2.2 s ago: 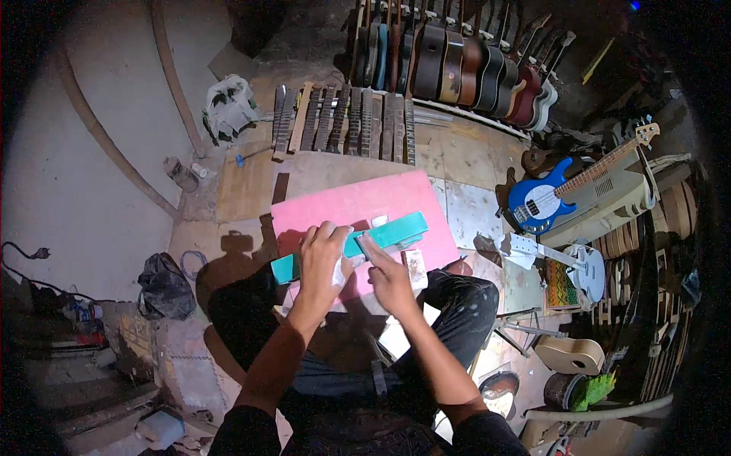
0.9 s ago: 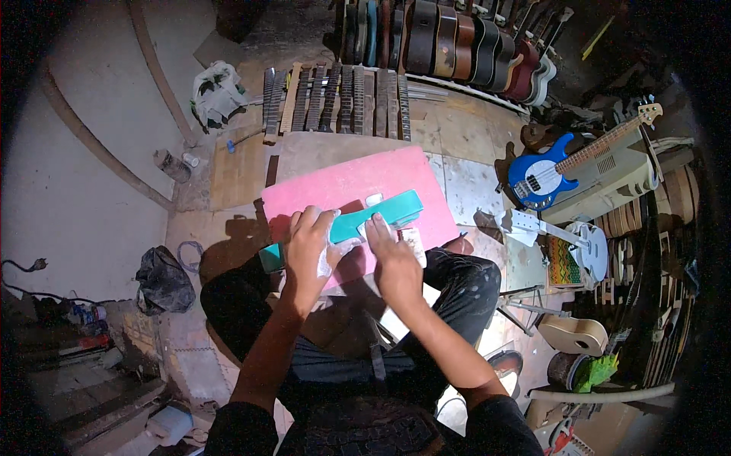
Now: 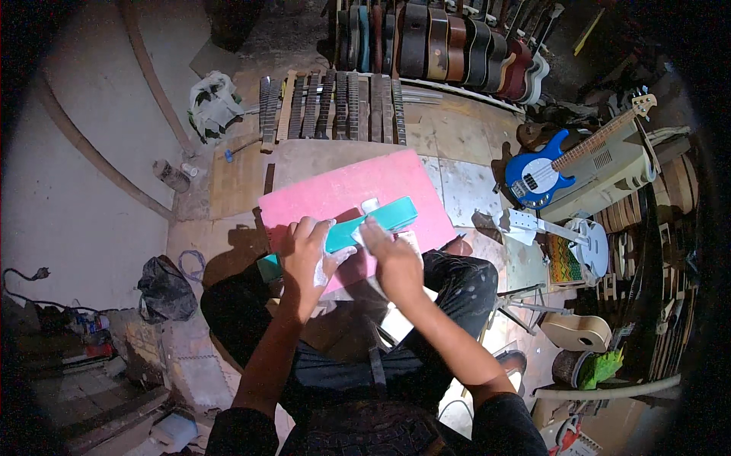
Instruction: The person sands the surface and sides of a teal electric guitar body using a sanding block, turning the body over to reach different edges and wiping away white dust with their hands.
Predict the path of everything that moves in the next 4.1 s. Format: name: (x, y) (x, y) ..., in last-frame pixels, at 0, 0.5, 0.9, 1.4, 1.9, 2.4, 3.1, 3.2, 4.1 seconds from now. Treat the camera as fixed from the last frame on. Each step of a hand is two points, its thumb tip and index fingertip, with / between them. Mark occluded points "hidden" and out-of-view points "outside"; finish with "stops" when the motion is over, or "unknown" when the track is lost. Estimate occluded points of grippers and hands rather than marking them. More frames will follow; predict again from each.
white sanding block: (364, 233) (373, 228) (389, 219) (396, 204) (403, 208) (402, 214) (403, 214) (398, 206) (402, 232)
white cloth: (324, 267) (325, 267) (321, 264) (319, 261) (314, 260) (318, 257) (318, 257) (317, 255) (372, 213)
left hand: (345, 248)/(330, 223) (349, 253)/(328, 226) (344, 250)/(325, 221) (341, 244)/(323, 219) (335, 246)/(321, 222) (325, 242)/(320, 216) (324, 243)/(319, 219) (329, 243)/(320, 218) (399, 203)/(380, 199)
right hand: (388, 253)/(372, 224) (396, 251)/(383, 219) (407, 242)/(397, 212) (418, 231)/(403, 199) (425, 234)/(408, 202) (420, 235)/(407, 205) (420, 238)/(408, 208) (417, 232)/(405, 202) (407, 249)/(402, 227)

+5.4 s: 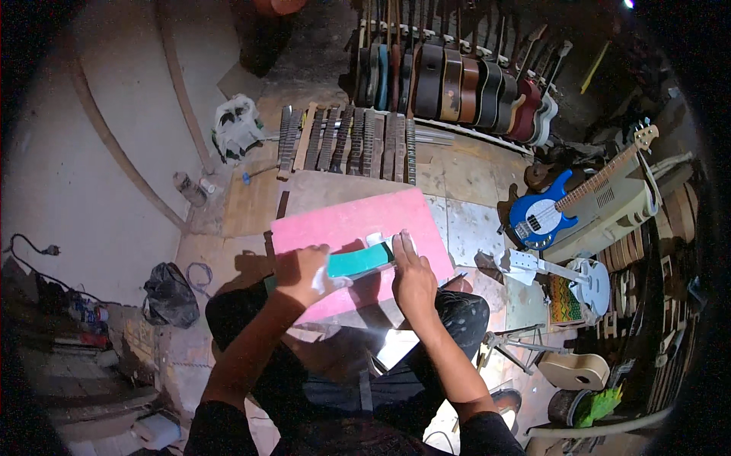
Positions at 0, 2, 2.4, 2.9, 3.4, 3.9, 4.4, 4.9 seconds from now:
teal electric guitar body: (343, 266) (342, 283) (343, 282) (338, 281) (346, 279) (340, 281) (343, 277) (337, 276)
white sanding block: (402, 243) (353, 278) (363, 267) (346, 274) (336, 283) (345, 272) (358, 261) (341, 267)
white cloth: (320, 276) (328, 317) (326, 316) (323, 315) (320, 316) (322, 314) (317, 308) (314, 306)
left hand: (345, 274)/(327, 261) (341, 294)/(333, 276) (343, 290)/(331, 264) (340, 295)/(326, 258) (338, 292)/(321, 257) (339, 293)/(319, 256) (336, 286)/(320, 266) (339, 287)/(318, 266)
right hand: (404, 269)/(397, 240) (363, 313)/(351, 280) (365, 305)/(353, 269) (351, 310)/(340, 274) (343, 321)/(328, 284) (351, 305)/(341, 269) (355, 296)/(348, 261) (348, 299)/(336, 266)

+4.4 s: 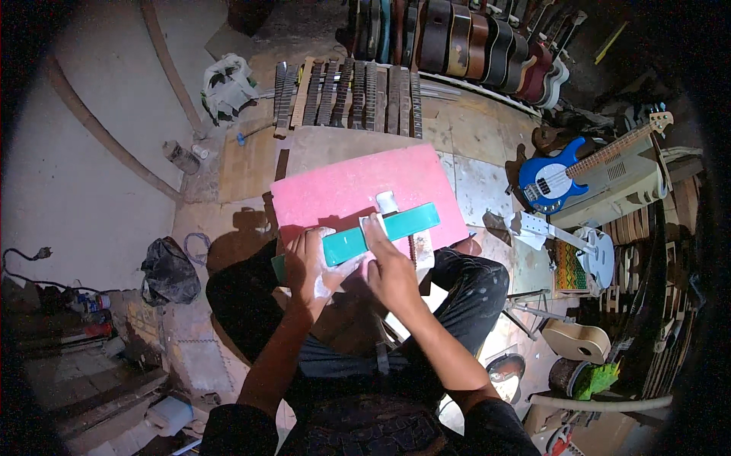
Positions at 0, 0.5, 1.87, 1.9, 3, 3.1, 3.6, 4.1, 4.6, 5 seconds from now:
teal electric guitar body: (354, 243) (348, 243) (356, 255) (357, 253) (356, 251) (356, 250) (359, 254) (363, 258) stops
white sanding block: (371, 226) (353, 233) (368, 248) (378, 240) (374, 237) (372, 236) (378, 260) (412, 243) (386, 255) (385, 257)
white cloth: (327, 279) (324, 277) (333, 298) (332, 297) (327, 293) (324, 291) (327, 300) (332, 306) (339, 314) (339, 314)
left hand: (347, 253)/(329, 232) (350, 255)/(326, 232) (358, 271)/(335, 251) (357, 271)/(335, 249) (350, 269)/(327, 244) (348, 267)/(326, 243) (349, 275)/(331, 249) (362, 279)/(340, 261) (366, 287)/(344, 267) (364, 289)/(346, 269)
right hand: (369, 265)/(360, 226) (362, 269)/(348, 233) (380, 284)/(366, 249) (383, 281)/(369, 244) (386, 276)/(373, 236) (385, 276)/(373, 235) (387, 292)/(376, 253) (418, 272)/(412, 237) (397, 283)/(387, 248) (399, 285)/(386, 251)

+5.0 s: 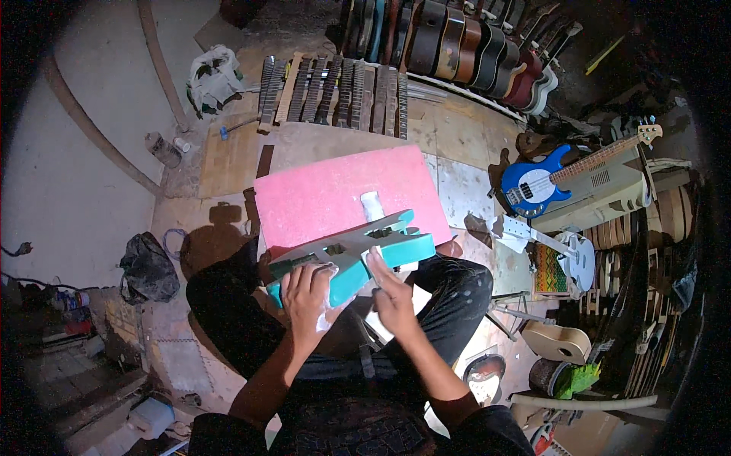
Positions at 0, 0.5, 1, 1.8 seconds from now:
white sanding block: (371, 259) (402, 244) (376, 250) (370, 255)
right hand: (385, 288)/(373, 253) (409, 275)/(401, 240) (394, 279)/(386, 245) (387, 284)/(375, 250)

